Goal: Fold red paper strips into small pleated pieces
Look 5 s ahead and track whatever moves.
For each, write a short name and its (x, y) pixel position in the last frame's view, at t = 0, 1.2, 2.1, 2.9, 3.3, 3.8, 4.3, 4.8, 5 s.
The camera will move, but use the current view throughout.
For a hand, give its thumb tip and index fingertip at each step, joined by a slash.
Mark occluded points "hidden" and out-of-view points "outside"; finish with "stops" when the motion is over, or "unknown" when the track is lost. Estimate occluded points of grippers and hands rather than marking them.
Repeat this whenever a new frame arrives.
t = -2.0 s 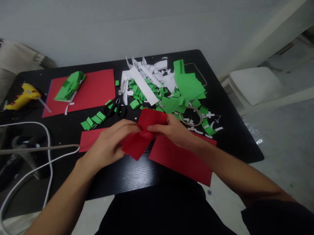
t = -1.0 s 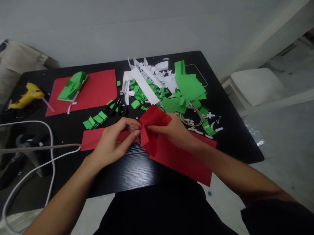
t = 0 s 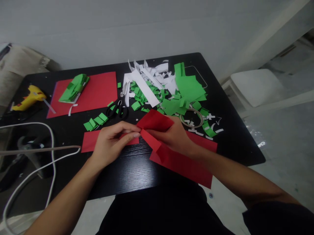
folded red paper strip: (154, 131) (150, 136) (149, 133) (141, 123) (140, 120) (142, 116) (142, 116) (142, 134) (142, 138)
left hand: (139, 133)/(139, 130) (136, 138)/(142, 134) (136, 138)/(138, 133) (130, 135)/(131, 128) (133, 136)/(131, 132) (139, 129)/(132, 126) (136, 124)/(133, 121) (138, 130)/(139, 125) (137, 130)/(139, 125)
right hand: (143, 132)/(145, 128) (143, 137)/(143, 131) (143, 135)/(142, 131) (149, 136)/(149, 128) (145, 134)/(149, 132) (143, 130)/(149, 125) (142, 133)/(146, 113) (144, 131)/(144, 125) (143, 132)/(143, 126)

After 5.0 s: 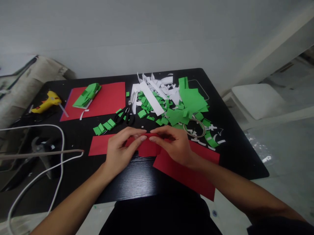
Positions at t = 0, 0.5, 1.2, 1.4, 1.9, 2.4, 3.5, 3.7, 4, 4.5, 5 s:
left hand: (144, 137)/(146, 132) (144, 136)/(145, 134) (144, 137)/(145, 137) (144, 136)/(145, 137) (144, 137)/(145, 138) (144, 137)/(146, 138) (144, 136)/(144, 138) (143, 136)/(144, 138) (141, 134)/(141, 138) (146, 137)/(145, 138) (147, 138)/(147, 137)
right hand: (149, 139)/(150, 133) (149, 138)/(151, 135) (149, 138)/(151, 135) (149, 139)/(151, 135) (150, 137)/(150, 137) (151, 137)/(151, 137) (152, 136)/(152, 136) (152, 135)/(152, 136) (153, 133)/(154, 135) (152, 133)/(153, 135) (150, 137)/(151, 139)

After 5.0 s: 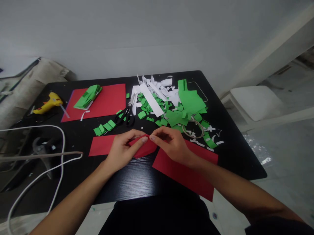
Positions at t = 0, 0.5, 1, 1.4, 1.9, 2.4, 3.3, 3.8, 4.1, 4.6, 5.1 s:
folded red paper strip: (145, 146) (145, 147) (145, 141) (146, 141) (142, 143) (147, 143) (147, 144) (150, 138) (150, 138) (150, 139) (148, 135)
left hand: (146, 138)/(147, 138) (145, 139)/(147, 140) (145, 137)/(143, 133) (146, 138)/(144, 137) (145, 136)/(144, 135) (143, 134)/(142, 136) (144, 135)/(143, 135) (144, 135)/(144, 130) (144, 136)/(143, 133) (140, 135)/(145, 137) (143, 136)/(142, 127)
right hand: (150, 137)/(150, 139) (149, 139)/(149, 141) (152, 132)/(154, 134) (151, 132)/(152, 135) (149, 137)/(151, 136) (149, 136)/(154, 129) (148, 141)/(150, 132) (151, 135)/(152, 128) (151, 135)/(153, 132) (157, 134)/(153, 135) (151, 136)/(151, 127)

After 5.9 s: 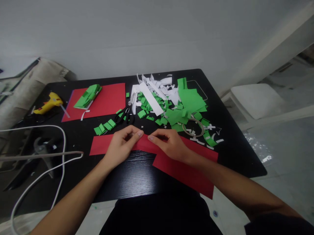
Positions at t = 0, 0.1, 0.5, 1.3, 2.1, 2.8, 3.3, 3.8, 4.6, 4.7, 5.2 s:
folded red paper strip: (145, 144) (144, 142) (145, 145) (144, 141) (143, 137) (146, 134) stops
left hand: (143, 131)/(142, 137) (141, 129)/(139, 136) (144, 131)/(141, 136) (145, 135)/(145, 130) (145, 135)/(144, 128) (138, 133)/(145, 133) (144, 134)/(146, 133) (143, 133)/(143, 131) (142, 133)/(143, 129) stops
right hand: (148, 137)/(147, 141) (149, 135)/(148, 140) (146, 142)/(147, 143) (149, 137)/(150, 128) (149, 136)/(151, 131) (151, 133)/(151, 132) (150, 137)/(152, 132) (151, 133)/(152, 131) (152, 132)/(157, 126) (152, 132)/(155, 127) (152, 132)/(152, 128)

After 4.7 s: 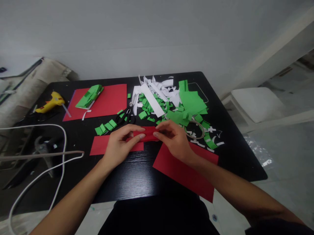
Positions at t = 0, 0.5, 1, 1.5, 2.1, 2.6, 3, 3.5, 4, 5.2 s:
left hand: (144, 135)/(144, 130) (143, 134)/(144, 128) (144, 134)/(144, 133) (141, 132)/(142, 132) (140, 130)/(141, 131) (138, 129)/(139, 132) (144, 133)/(144, 135) (146, 136)/(146, 138) (141, 132)/(140, 135) (144, 132)/(135, 121)
right hand: (153, 134)/(157, 129) (153, 133)/(153, 129) (153, 133)/(154, 131) (154, 131)/(155, 130) (154, 130)/(156, 130) (155, 128)/(156, 129) (153, 132)/(153, 133) (150, 136)/(150, 137) (153, 131)/(154, 132) (150, 137)/(153, 129)

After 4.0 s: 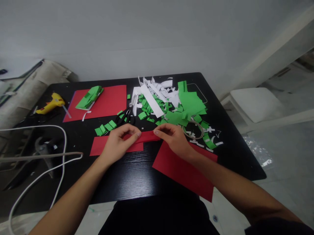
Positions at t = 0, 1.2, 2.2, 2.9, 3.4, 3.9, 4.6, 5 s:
folded red paper strip: (147, 136) (145, 129) (147, 127) (148, 135) stops
left hand: (141, 133)/(140, 135) (143, 132)/(134, 121) (147, 138)/(142, 135) (142, 136)/(149, 139) (147, 136)/(143, 132) (147, 137)/(146, 135) (148, 138)/(147, 134) (146, 137)/(147, 136)
right hand: (153, 131)/(154, 133) (150, 137)/(153, 129) (149, 138)/(155, 134) (153, 136)/(149, 135) (149, 137)/(156, 132) stops

